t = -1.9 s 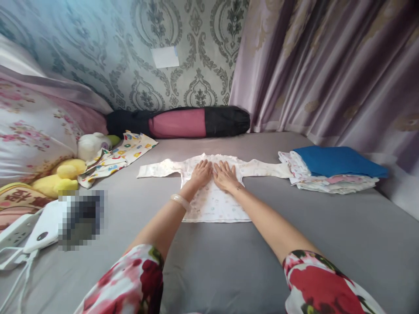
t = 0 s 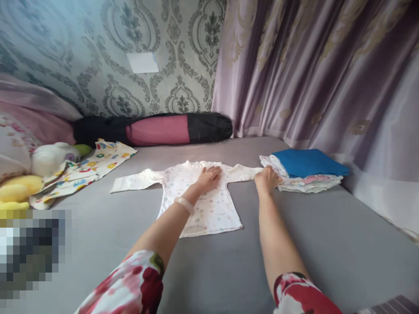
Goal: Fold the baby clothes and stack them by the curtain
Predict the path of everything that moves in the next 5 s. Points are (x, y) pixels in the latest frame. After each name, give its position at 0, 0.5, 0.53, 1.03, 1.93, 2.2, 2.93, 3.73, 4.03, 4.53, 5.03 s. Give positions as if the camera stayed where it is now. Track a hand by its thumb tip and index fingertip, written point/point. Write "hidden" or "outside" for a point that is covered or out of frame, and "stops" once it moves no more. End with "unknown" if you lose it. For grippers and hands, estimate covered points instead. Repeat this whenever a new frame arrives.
left hand: (219, 176)/(222, 171) (227, 179)/(226, 169) (227, 179)/(226, 169) (230, 181)/(224, 166) (177, 175)/(181, 169) (175, 178)/(181, 172) (176, 180)/(181, 166) (178, 177)/(184, 176) (178, 176)/(183, 177) (190, 181)/(186, 172) (188, 176)/(186, 169)
right hand: (261, 173)/(264, 169) (265, 149)/(266, 150) (265, 148)/(266, 149) (256, 146)/(256, 147) (219, 150)/(218, 151) (209, 157)/(208, 157) (182, 171)/(181, 168) (202, 175)/(209, 167) (213, 173)/(220, 165) (206, 173)/(211, 165) (203, 171)/(206, 163)

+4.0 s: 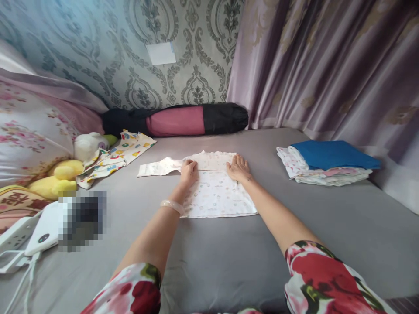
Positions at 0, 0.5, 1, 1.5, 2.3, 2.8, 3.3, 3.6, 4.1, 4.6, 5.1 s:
left hand: (196, 165)/(199, 166) (206, 170)/(202, 161) (205, 166)/(202, 159) (207, 164)/(204, 157) (148, 167)/(138, 169) (150, 168)/(145, 167) (139, 148)/(134, 147) (146, 142)/(144, 136) (177, 139)/(174, 135) (210, 154)/(207, 152) (191, 168)/(189, 157)
right hand: (228, 163)/(235, 156) (222, 163)/(227, 155) (219, 161)/(221, 154) (212, 161)/(212, 154) (189, 166)/(190, 158) (188, 165)/(189, 157) (187, 166)/(188, 158) (182, 164)/(186, 158) (208, 155)/(205, 152) (222, 155)/(212, 159) (217, 161)/(217, 156)

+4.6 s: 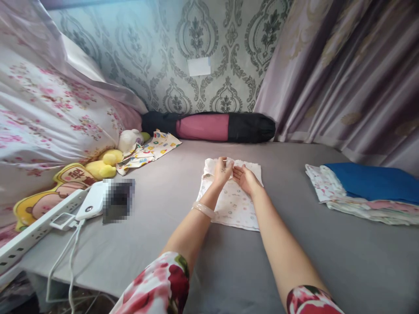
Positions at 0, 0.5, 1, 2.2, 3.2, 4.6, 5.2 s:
left hand: (231, 162)/(228, 159) (211, 172)/(210, 161) (218, 172)/(214, 167) (219, 167)/(215, 161) (201, 198)/(195, 201) (192, 217)/(193, 214) (200, 184)/(200, 187)
right hand: (243, 164)/(232, 167) (237, 170)/(238, 165) (247, 169)/(249, 163) (245, 173)/(248, 166) (267, 203)/(266, 197) (285, 237)/(275, 233) (273, 196)/(270, 194)

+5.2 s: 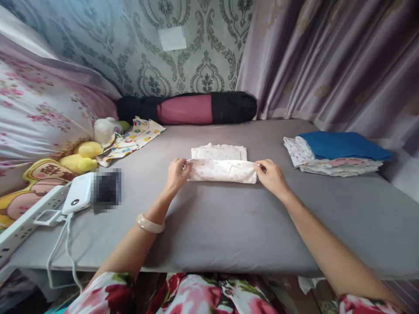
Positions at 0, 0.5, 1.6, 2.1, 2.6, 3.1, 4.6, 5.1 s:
white patterned long-sleeve baby shirt: (221, 166) (220, 161) (221, 158) stops
left hand: (189, 164)/(189, 167) (191, 155)/(192, 157) (194, 149)/(193, 149) (206, 151)/(205, 147) (214, 156)/(213, 150) (211, 154)/(205, 149) (205, 154)/(197, 149) (213, 155)/(206, 149)
right hand: (256, 166)/(253, 165) (249, 154)/(247, 153) (247, 149)/(246, 149) (232, 149)/(230, 144) (217, 157)/(215, 149) (225, 156)/(229, 147) (232, 154)/(240, 149) (225, 155)/(229, 149)

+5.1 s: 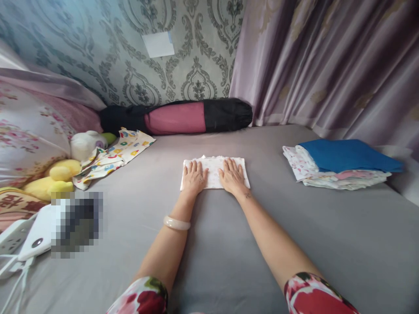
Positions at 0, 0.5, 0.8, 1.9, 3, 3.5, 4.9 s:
left hand: (207, 170)/(200, 162) (208, 169)/(205, 160) (212, 173)/(212, 165) (176, 163)/(180, 160) (169, 162)/(171, 160) (167, 164)/(168, 161) (199, 172)/(201, 161)
right hand: (220, 169)/(225, 161) (219, 169)/(220, 159) (218, 172)/(216, 163) (203, 170)/(207, 161) (186, 169)/(191, 160) (183, 169)/(188, 160) (201, 172)/(202, 162)

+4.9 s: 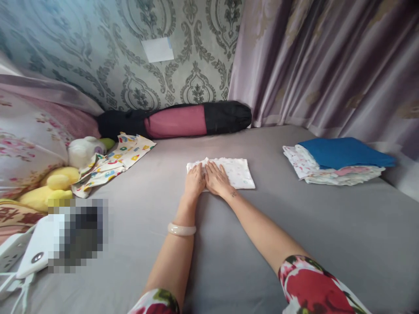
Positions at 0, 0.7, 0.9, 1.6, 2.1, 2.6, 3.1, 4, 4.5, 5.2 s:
white patterned long-sleeve baby shirt: (219, 174) (219, 174) (219, 174) (219, 174) (219, 174) (219, 174) (219, 175) (221, 171) (223, 162) (220, 183)
left hand: (203, 175)/(204, 164) (211, 175)/(210, 168) (211, 175)/(209, 168) (209, 174)/(206, 168) (205, 171)/(200, 165) (200, 167)/(200, 169) (196, 166)/(196, 164) (191, 155)/(193, 157) (190, 155)/(195, 154) (187, 194)/(197, 191)

